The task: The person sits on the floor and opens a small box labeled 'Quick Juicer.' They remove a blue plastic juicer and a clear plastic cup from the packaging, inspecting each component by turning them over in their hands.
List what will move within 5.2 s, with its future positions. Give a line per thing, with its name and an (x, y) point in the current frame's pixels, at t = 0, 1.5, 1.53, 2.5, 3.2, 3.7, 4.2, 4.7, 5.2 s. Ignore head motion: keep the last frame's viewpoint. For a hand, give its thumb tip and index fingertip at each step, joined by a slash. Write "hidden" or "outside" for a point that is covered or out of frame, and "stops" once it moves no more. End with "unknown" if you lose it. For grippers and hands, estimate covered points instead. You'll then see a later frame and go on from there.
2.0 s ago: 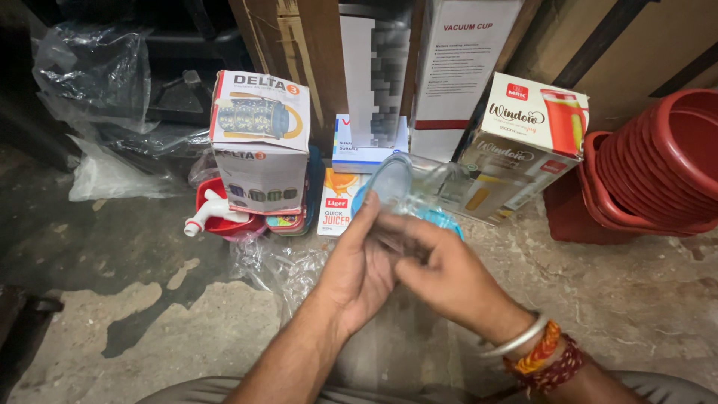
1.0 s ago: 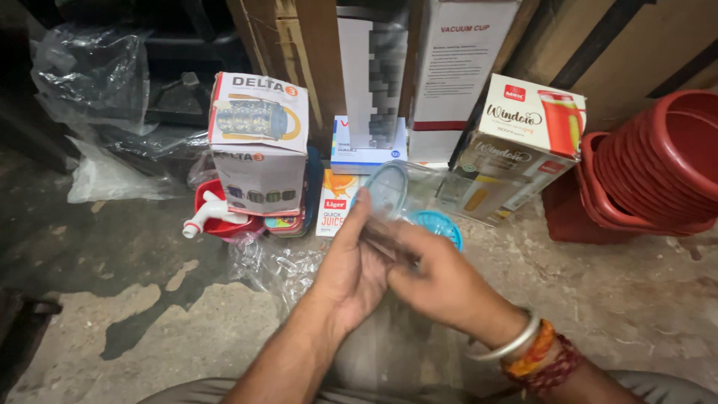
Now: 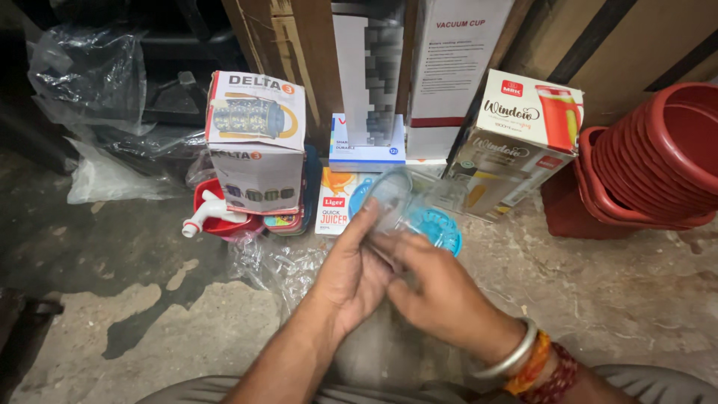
clear plastic cup with blue ring: (406, 211) (414, 218) (411, 218) (415, 225) (415, 225) (421, 225) (422, 220) stops
left hand: (374, 204)/(402, 207) (380, 209)/(412, 211) (378, 207)/(413, 214) (390, 215)/(393, 193) (388, 206)/(385, 185) (406, 217)/(392, 185) (407, 219)/(398, 199) (442, 262)/(396, 174) (431, 273)/(406, 180)
right hand: (396, 279)/(372, 234) (399, 263)/(380, 234) (399, 273)/(379, 238) (400, 231)/(398, 264) (423, 218)/(403, 233) (453, 195)/(429, 223) (451, 190)/(439, 230) (456, 184)/(450, 227) (448, 191)/(443, 242)

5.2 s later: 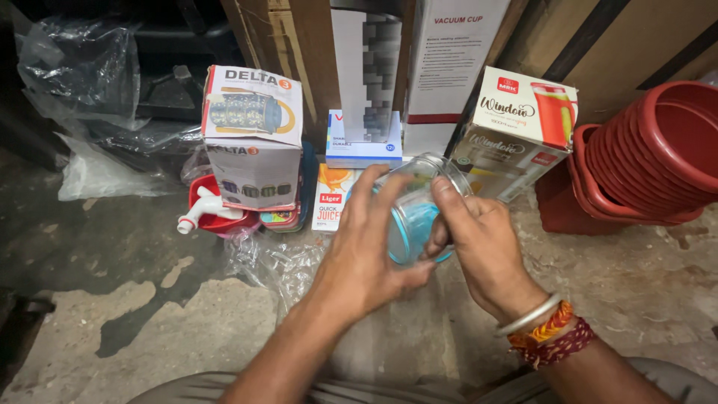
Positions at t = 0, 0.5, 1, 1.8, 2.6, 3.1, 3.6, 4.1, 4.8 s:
clear plastic cup with blue ring: (420, 211) (395, 234) (381, 200) (371, 206) (392, 213) (387, 224) (380, 214) (388, 224) (386, 212)
left hand: (427, 267)/(402, 174) (349, 180)/(391, 195) (317, 179)/(334, 199) (318, 192)/(329, 216) (356, 199)/(376, 216) (342, 184)/(371, 210) (339, 180)/(363, 207) (350, 188)/(376, 220) (339, 187)/(365, 219)
right hand: (444, 185)/(439, 236) (454, 162)/(459, 214) (419, 199)/(432, 166) (365, 258)/(393, 187) (396, 201)/(426, 154) (383, 264)/(399, 179) (381, 260)/(401, 166) (401, 210)/(406, 191) (376, 259)/(406, 169)

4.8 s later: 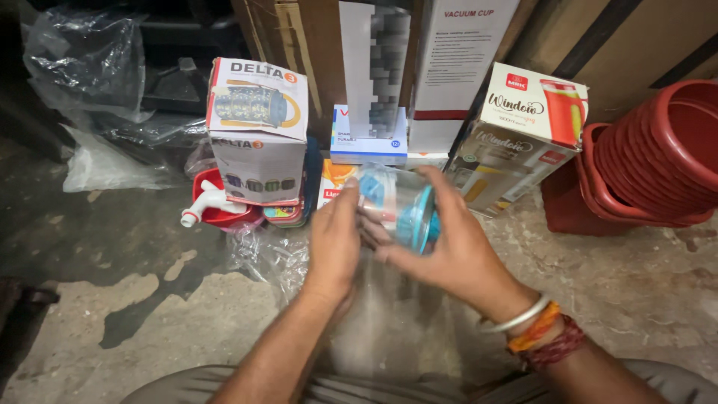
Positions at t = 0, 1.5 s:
right hand: (384, 257)/(417, 166) (375, 263)/(369, 208)

